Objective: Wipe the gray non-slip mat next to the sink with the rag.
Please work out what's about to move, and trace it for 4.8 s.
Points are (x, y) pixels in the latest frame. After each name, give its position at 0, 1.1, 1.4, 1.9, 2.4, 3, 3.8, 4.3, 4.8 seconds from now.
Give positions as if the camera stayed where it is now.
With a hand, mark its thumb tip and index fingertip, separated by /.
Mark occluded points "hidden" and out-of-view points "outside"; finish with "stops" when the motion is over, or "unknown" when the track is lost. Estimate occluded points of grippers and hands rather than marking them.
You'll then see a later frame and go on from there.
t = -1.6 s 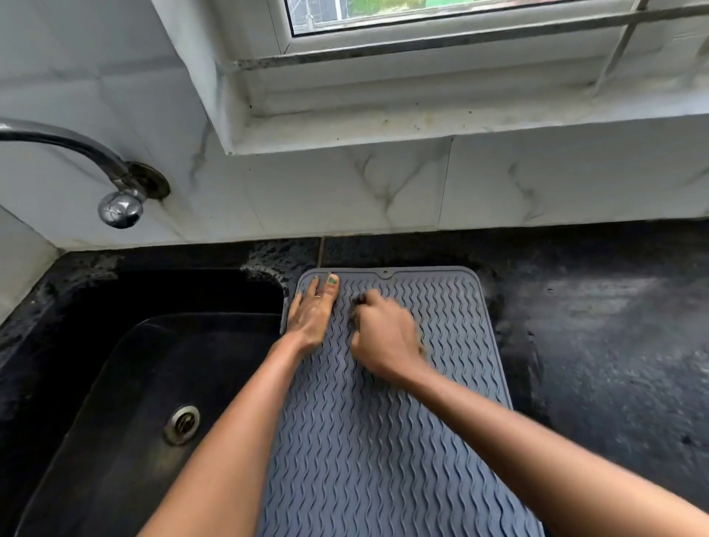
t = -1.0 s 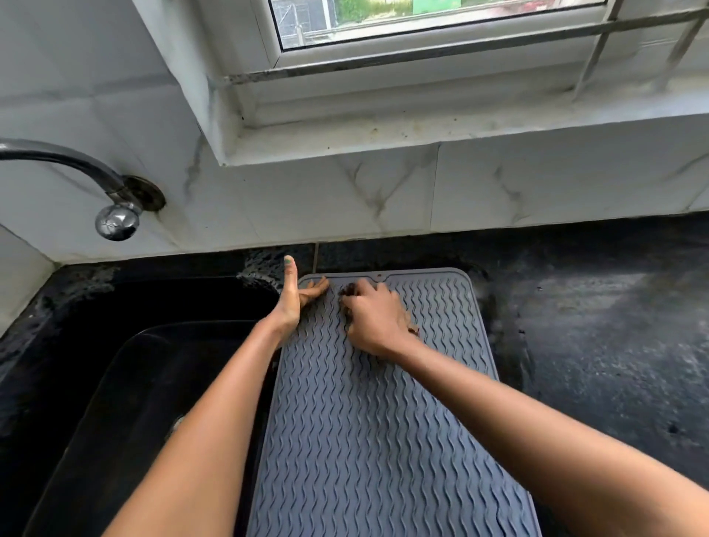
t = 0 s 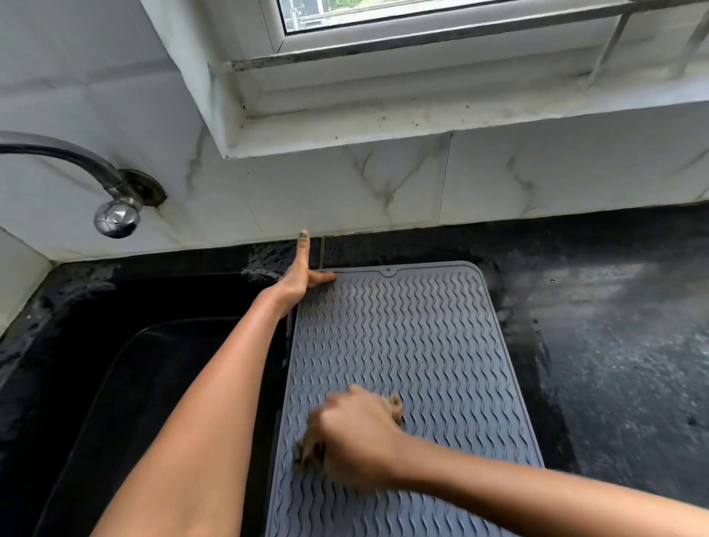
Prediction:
brown plaid rag: (349, 430) (398, 330) (406, 466) (412, 415) (405, 433) (427, 315) (377, 394) (380, 421) (364, 263)
left hand: (306, 234)/(338, 277) (319, 280)/(342, 290) (328, 276)/(341, 287) (385, 394)/(397, 392) (375, 387)/(378, 377) (328, 344)/(337, 324) (324, 343)/(334, 321) (313, 314)/(329, 324) (295, 281)/(311, 308)
right hand: (318, 437)/(306, 441) (373, 341)/(359, 334) (388, 509)/(365, 517) (403, 397)/(394, 383) (449, 355)/(443, 327) (413, 298)/(410, 283) (400, 378)/(378, 381) (389, 491)/(361, 450) (372, 305)/(360, 281)

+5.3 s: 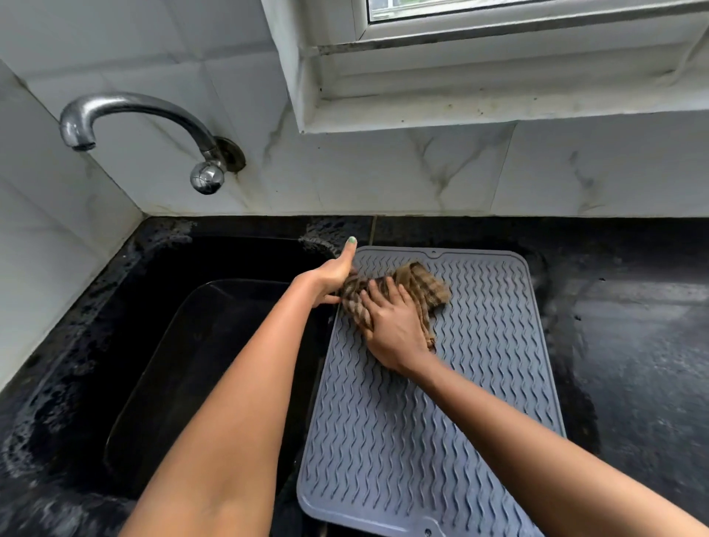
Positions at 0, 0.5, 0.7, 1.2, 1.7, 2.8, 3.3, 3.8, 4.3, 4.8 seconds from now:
brown plaid rag: (397, 297) (355, 365) (384, 310) (338, 417) (364, 432) (377, 476) (447, 488) (503, 487) (544, 499) (552, 353)
left hand: (354, 236)/(354, 269) (362, 238)/(360, 274) (365, 240)/(369, 286) (384, 280)/(370, 288) (395, 316)/(370, 305) (386, 333)/(371, 318) (400, 346)/(386, 334) (428, 384)/(420, 343) (465, 399)/(452, 355) (486, 394)/(469, 349)
right hand: (358, 315)/(360, 285) (368, 371)/(357, 349) (369, 312)/(360, 283) (341, 432)/(330, 436) (356, 498)/(330, 479) outside/(360, 527) outside outside/(462, 529) outside (543, 383)/(523, 340)

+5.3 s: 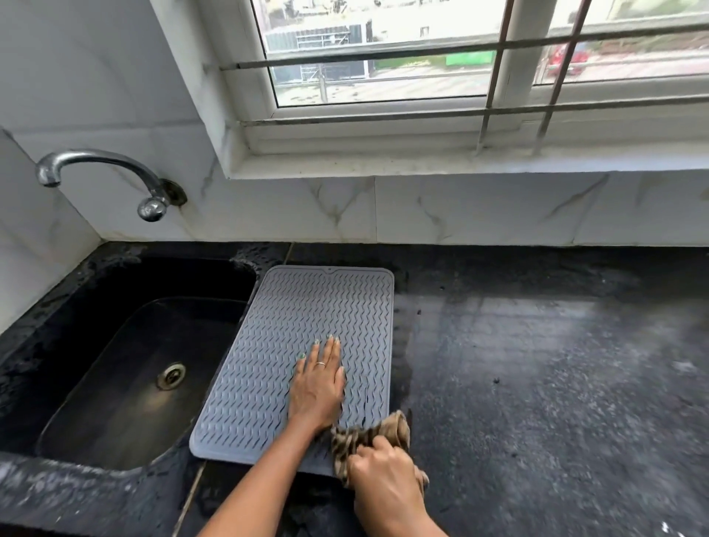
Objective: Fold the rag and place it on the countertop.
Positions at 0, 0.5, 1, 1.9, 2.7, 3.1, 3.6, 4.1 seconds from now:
brown plaid rag: (377, 445) (381, 398) (301, 348) (248, 295) (267, 244) (262, 232) (303, 297) outside
left hand: (341, 365)/(333, 335) (329, 346)/(337, 370) (297, 295)/(333, 306) (222, 241)/(234, 244) (242, 236)/(245, 228) (223, 182)/(228, 162) (252, 263)/(251, 253) (379, 493)/(383, 455)
right hand: outside/(366, 510) (399, 392)/(383, 387) (311, 314)/(298, 311) (297, 274)/(304, 275) (280, 176)/(266, 165) (304, 170)/(292, 146) (349, 259)/(342, 246) (474, 499)/(462, 478)

